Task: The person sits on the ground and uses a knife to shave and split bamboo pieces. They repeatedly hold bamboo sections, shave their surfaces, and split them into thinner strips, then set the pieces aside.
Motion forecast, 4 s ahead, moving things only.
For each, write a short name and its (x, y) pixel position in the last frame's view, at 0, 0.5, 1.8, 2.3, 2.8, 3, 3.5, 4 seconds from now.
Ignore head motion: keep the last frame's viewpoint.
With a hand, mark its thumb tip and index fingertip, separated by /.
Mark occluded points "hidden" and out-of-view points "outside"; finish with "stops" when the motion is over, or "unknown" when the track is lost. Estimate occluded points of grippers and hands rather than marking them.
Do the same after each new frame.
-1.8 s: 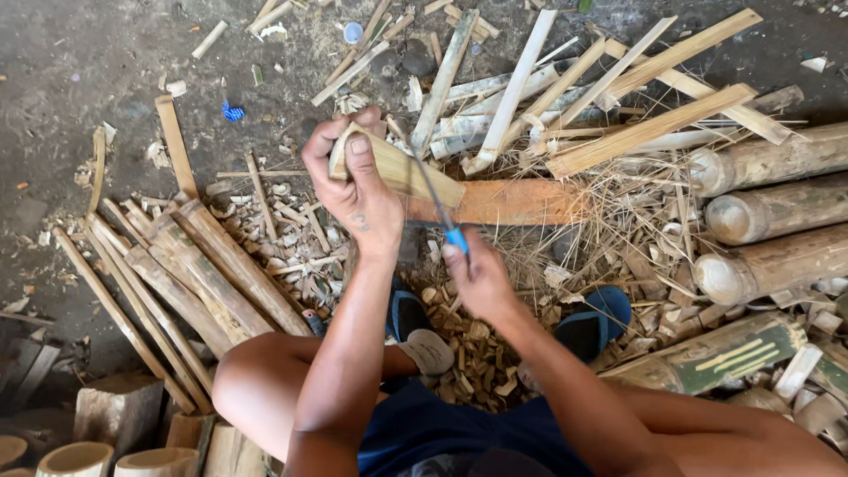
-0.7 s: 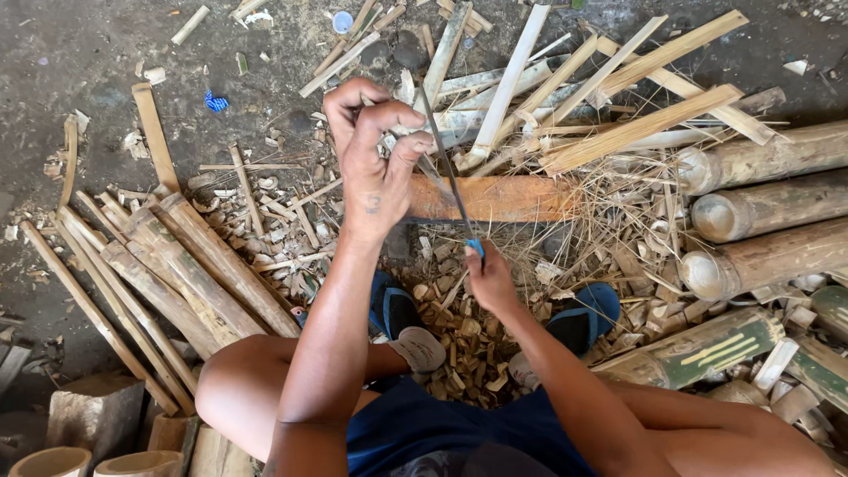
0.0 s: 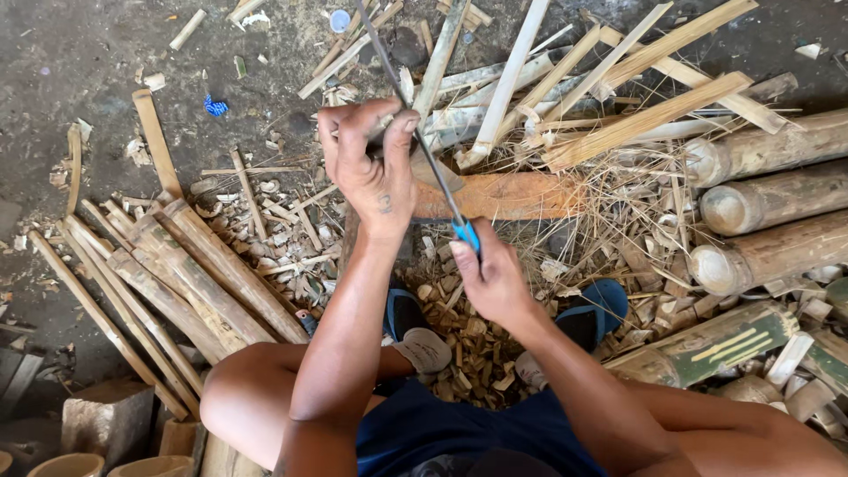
long knife with blue handle: (421, 143) (478, 215) (459, 199) (454, 201) (423, 154) (463, 211) (467, 204) (409, 206)
flat bamboo slat: (417, 156) (372, 126) (370, 167) (375, 167) (388, 136) (391, 136) (362, 128) (253, 122)
left hand: (414, 111)/(394, 105) (416, 147)/(400, 130) (333, 131)/(350, 123) (335, 117)/(347, 113) (423, 137)/(364, 104) (408, 117)/(351, 88) (383, 122)/(347, 109) (315, 201)/(281, 195)
right hand: (461, 241)/(462, 244) (488, 255)/(490, 268) (471, 244)/(470, 257) (462, 250)/(458, 260) (463, 255)/(458, 262) (470, 241)/(469, 261) (472, 238)/(470, 253) (434, 252)/(437, 261)

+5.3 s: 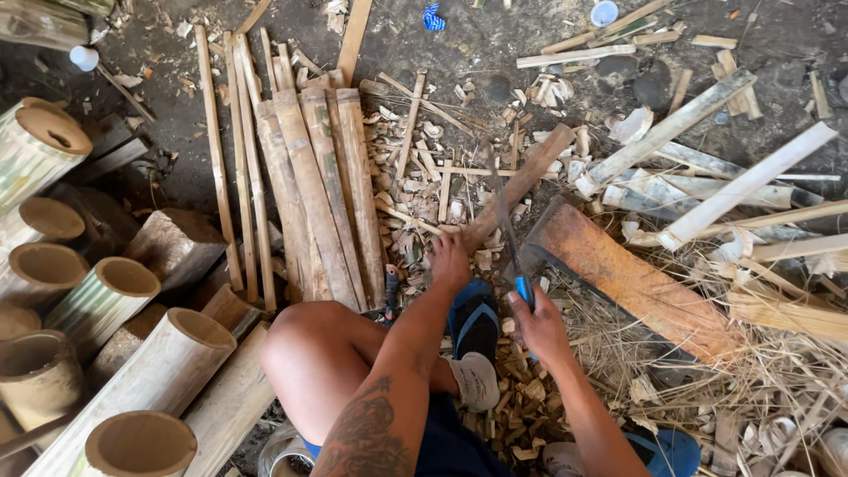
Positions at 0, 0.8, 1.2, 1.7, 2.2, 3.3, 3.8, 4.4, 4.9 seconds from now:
long knife with blue handle: (507, 232) outside outside outside outside outside (768, 301) (739, 275) (642, 308)
wide curved bamboo piece: (514, 189) (847, 233) outside outside outside outside (839, 350) outside (756, 288)
left hand: (469, 259)/(459, 233) (789, 255)/(810, 174) (809, 393)/outside (803, 393)/outside (840, 388)/outside unknown
right hand: (512, 293)/(514, 292) (809, 426)/(824, 421) outside outside outside outside (795, 390)/(808, 382) (723, 343)/(735, 335) (633, 328)/(646, 317)

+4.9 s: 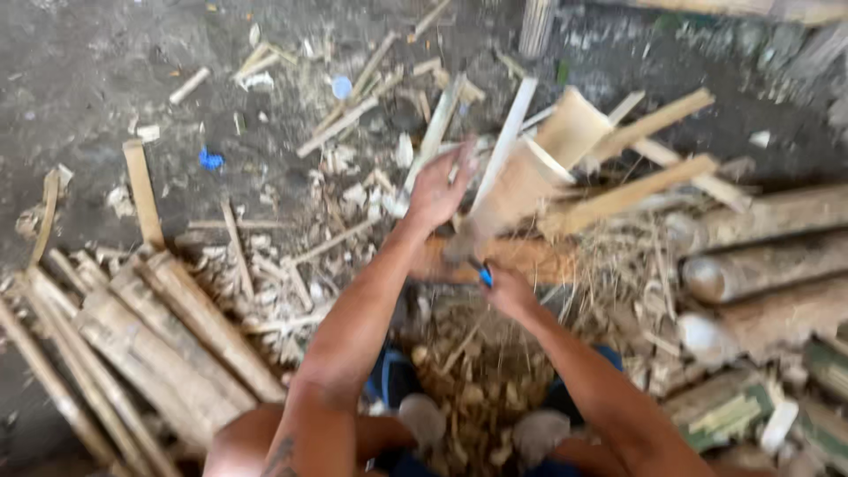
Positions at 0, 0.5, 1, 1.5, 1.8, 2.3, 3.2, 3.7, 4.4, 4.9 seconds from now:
long knife with blue handle: (474, 254) (452, 235) (503, 224) (446, 207) (470, 238) (471, 246) (470, 235) (425, 213) (435, 216) (421, 189)
wide curved bamboo piece: (517, 192) (395, 164) (397, 167) (399, 170) hidden hidden (413, 202) (432, 245) (415, 226) (421, 216)
pale thin bamboo strip: (567, 133) (448, 144) (557, 111) (591, 147) (536, 136) (532, 139) (622, 193) stops
left hand: (465, 161)/(468, 132) (346, 104)/(355, 100) (521, 93)/(497, 46) (353, 113)/(291, 61) (454, 122)/(419, 69) (471, 120)/(457, 77) (384, 143)/(363, 141) (429, 226)/(413, 215) (374, 185)/(364, 180) (427, 203)/(408, 167)
right hand: (478, 273)/(481, 259) (443, 275)/(449, 272) (486, 236)/(485, 223) (449, 275)/(449, 274) (468, 250)/(469, 243) (469, 250)/(474, 244) (484, 289)/(487, 298) (490, 324)/(479, 326) (460, 290)/(452, 297) (475, 306)/(461, 310)

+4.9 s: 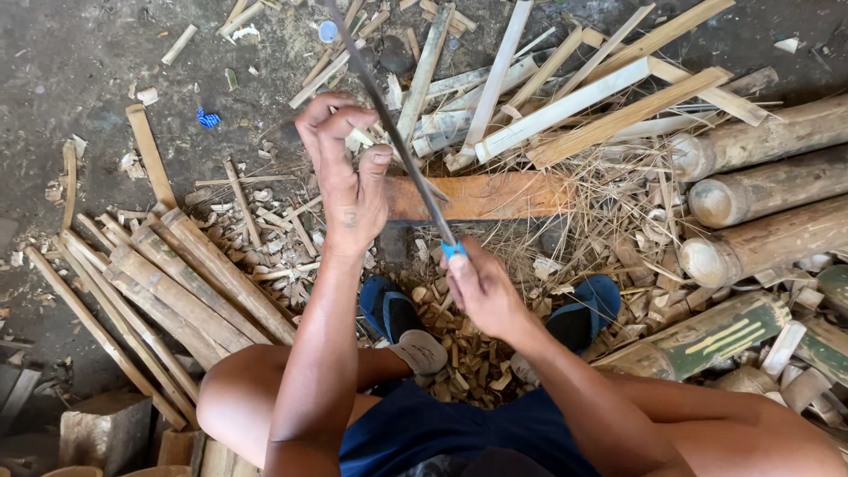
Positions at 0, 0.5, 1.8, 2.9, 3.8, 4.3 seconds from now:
long knife with blue handle: (401, 148) (437, 172) (519, 194) (463, 212) (475, 213) (439, 179)
wide curved bamboo piece: (384, 162) (401, 160) (349, 103) (358, 185) (384, 164) (372, 141)
left hand: (386, 146)/(369, 115) (401, 127)/(378, 123) (380, 126)/(340, 106) (292, 154)/(317, 147) (342, 134)/(361, 100) (397, 124)/(340, 92)
right hand: (461, 260)/(451, 267) (469, 244)/(462, 260) (527, 234)/(522, 256) (472, 244)/(470, 263) (487, 256)/(483, 268) (459, 242)/(455, 262)

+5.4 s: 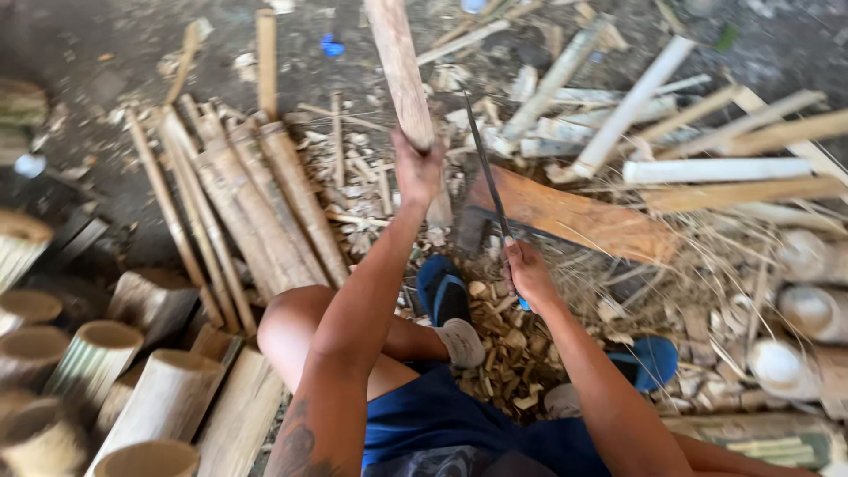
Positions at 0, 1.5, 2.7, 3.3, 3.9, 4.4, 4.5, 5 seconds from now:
long knife with blue handle: (490, 186) (743, 241) outside outside (785, 215) (754, 79) (759, 68) (770, 100)
thick hollow bamboo tube: (799, 368) (799, 368) outside outside outside (692, 114) (701, 84) (724, 86)
left hand: (434, 141)/(410, 127) (670, 282)/(679, 272) (772, 337)/(741, 366) (791, 399)/(810, 325) (804, 221)/outside (658, 173)/(642, 48) (657, 162)/(632, 45) (653, 153)/(644, 38)
right hand: (509, 239)/(505, 260) (692, 293)/(688, 302) (794, 419)/(802, 434) (815, 405)/(801, 396) (797, 200)/(812, 170) (682, 139)/(694, 111) (691, 135)/(701, 107) (726, 236)/(761, 210)

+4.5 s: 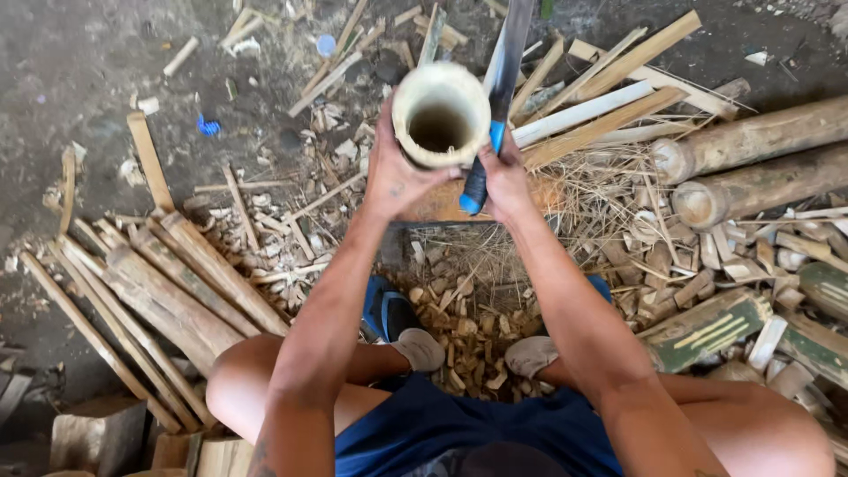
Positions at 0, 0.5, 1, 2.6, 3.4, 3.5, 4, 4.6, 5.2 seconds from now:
long knife with blue handle: (505, 82) (498, 112) (470, 97) (576, 228) (682, 121) (655, 97) (469, 105) (479, 104) (541, 117)
thick hollow bamboo tube: (441, 117) (451, 117) (473, 128) (541, 184) (539, 148) (548, 135) (416, 118) (454, 133) (447, 127)
left hand: (460, 179)/(396, 95) (457, 172)/(402, 88) (469, 184)/(426, 97) (410, 211)/(398, 188) (584, 218)/(599, 161) (567, 187)/(554, 122) (436, 182)/(371, 89) (454, 191)/(420, 93) (459, 183)/(403, 91)
right hand: (483, 146)/(483, 122) (523, 225)/(535, 195) (488, 200)/(493, 198) (549, 224)/(554, 224) (625, 187)/(633, 171) (614, 182)/(617, 163) (494, 214)/(500, 203) (509, 215)/(520, 192) (518, 216)/(530, 203)

